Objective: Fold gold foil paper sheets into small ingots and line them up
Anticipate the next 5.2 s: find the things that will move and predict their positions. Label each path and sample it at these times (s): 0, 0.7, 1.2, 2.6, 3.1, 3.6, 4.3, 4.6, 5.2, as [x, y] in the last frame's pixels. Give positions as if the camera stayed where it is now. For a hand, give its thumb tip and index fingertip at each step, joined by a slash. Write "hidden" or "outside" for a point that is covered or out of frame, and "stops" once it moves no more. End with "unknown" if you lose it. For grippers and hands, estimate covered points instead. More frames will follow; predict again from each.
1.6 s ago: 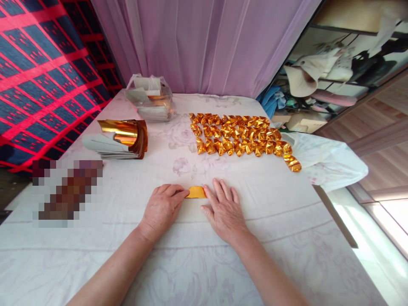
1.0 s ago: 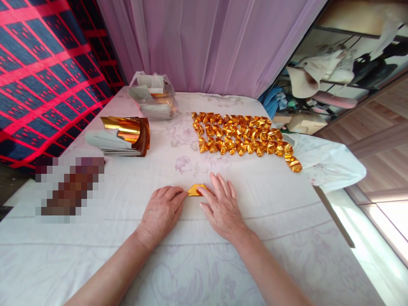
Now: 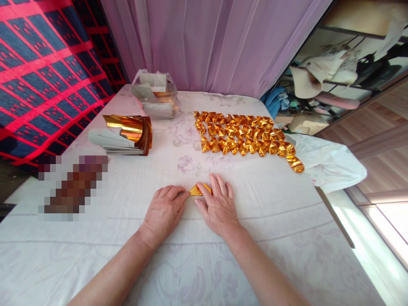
folded gold foil ingot: [200, 190] [202, 190] [201, 189] [207, 189] [209, 190] [206, 190] stops
left hand: [183, 202]/[190, 193] [182, 201]/[190, 193] [182, 201]/[190, 194] [202, 196]/[210, 187] [203, 195]/[206, 187] [199, 196]/[200, 188] [194, 194]/[194, 189] [193, 192]/[193, 189] [193, 190]/[192, 189]
right hand: [198, 199]/[197, 184] [206, 210]/[205, 193] [214, 208]/[210, 193] [213, 208]/[213, 192] [216, 208]/[216, 192] [217, 207]/[216, 192] [220, 199]/[216, 193] [218, 196]/[215, 195] [218, 194]/[215, 191]

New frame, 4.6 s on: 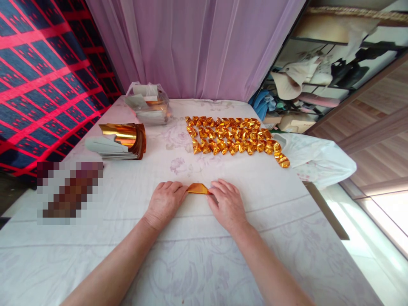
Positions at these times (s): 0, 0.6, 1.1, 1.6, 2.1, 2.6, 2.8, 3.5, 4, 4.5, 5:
folded gold foil ingot: [198, 189] [197, 188] [198, 191] [198, 193] [197, 194] [198, 195] [199, 197] stops
left hand: [185, 192]/[186, 189] [185, 189]/[184, 189] [187, 192]/[184, 193] [186, 192]/[181, 198] [187, 193]/[182, 198] [187, 194]/[183, 199] [187, 194]/[183, 199] [187, 195]/[184, 200] [189, 196]/[186, 201] [190, 198]/[187, 204] [191, 199]/[187, 205]
right hand: [209, 194]/[207, 193] [209, 192]/[206, 190] [210, 192]/[206, 192] [210, 192]/[206, 194] [209, 193]/[208, 198] [210, 194]/[208, 200] [210, 194]/[207, 200] [209, 195]/[207, 201] [211, 195]/[209, 203] [211, 197]/[211, 205] [210, 197]/[210, 206]

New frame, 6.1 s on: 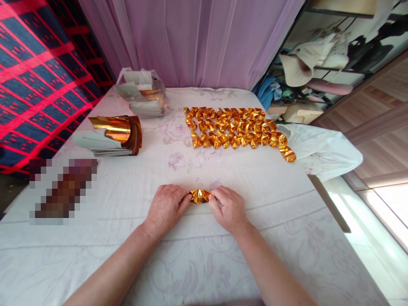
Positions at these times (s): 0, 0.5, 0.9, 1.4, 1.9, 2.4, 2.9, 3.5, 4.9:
left hand: [189, 196]/[185, 203] [191, 196]/[187, 203] [190, 197]/[186, 204] [190, 197]/[186, 205] [190, 198]/[186, 205] [190, 198]/[191, 194] [195, 198]/[196, 202] [196, 198]/[194, 205] [189, 197]/[186, 205]
right hand: [213, 194]/[212, 204] [213, 193]/[212, 202] [213, 192]/[213, 202] [212, 193]/[212, 203] [211, 194]/[208, 200] [210, 195]/[210, 204] [205, 197]/[206, 206] [205, 198]/[205, 207] [210, 194]/[211, 203]

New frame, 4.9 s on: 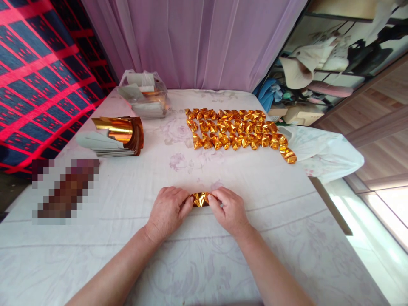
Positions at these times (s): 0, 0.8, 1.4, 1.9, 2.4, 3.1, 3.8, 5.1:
folded gold foil ingot: [201, 200] [201, 201] [203, 199] [202, 200] [204, 200] [203, 200] [203, 196] [268, 156]
left hand: [190, 198]/[187, 206] [190, 198]/[185, 208] [193, 200]/[188, 209] [191, 199]/[187, 208] [194, 202]/[190, 210] [193, 202]/[187, 212] [192, 198]/[189, 205] [188, 189]/[182, 199]
right hand: [211, 195]/[212, 204] [213, 197]/[214, 207] [220, 195]/[219, 206] [215, 196]/[216, 209] [217, 194]/[218, 206] [216, 195]/[215, 204] [217, 194]/[215, 202] [276, 163]/[270, 166]

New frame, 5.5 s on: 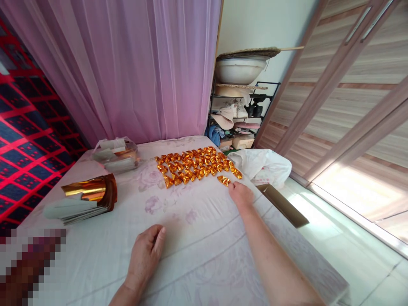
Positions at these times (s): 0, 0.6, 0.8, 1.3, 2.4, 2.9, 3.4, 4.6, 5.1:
left hand: [166, 229]/[164, 240] [167, 229]/[165, 239] [167, 229]/[166, 239] [166, 229]/[165, 238] [160, 228]/[159, 242] [83, 187]/[87, 188] [122, 188]/[118, 183] unknown

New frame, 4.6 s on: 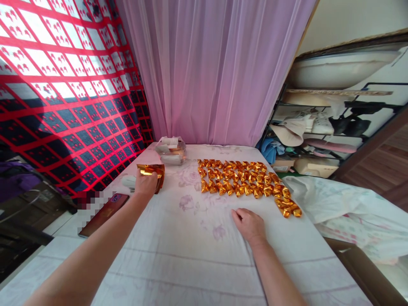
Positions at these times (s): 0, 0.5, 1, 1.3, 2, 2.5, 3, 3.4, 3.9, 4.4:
gold foil sheet: hidden [154, 169] [178, 186] [180, 187] [182, 185] [175, 187] [172, 190] [198, 207] [200, 211] [214, 200]
gold foil sheet: hidden hidden hidden hidden hidden [181, 192] [174, 196] [174, 196] [173, 193] [172, 191]
right hand: [235, 211]/[238, 221] [235, 211]/[237, 221] [235, 211]/[238, 220] [235, 211]/[238, 221] [224, 213]/[220, 211] [227, 212]/[223, 213] [227, 213]/[222, 212] [216, 218]/[215, 203] [217, 217]/[213, 217] [219, 216]/[217, 218]

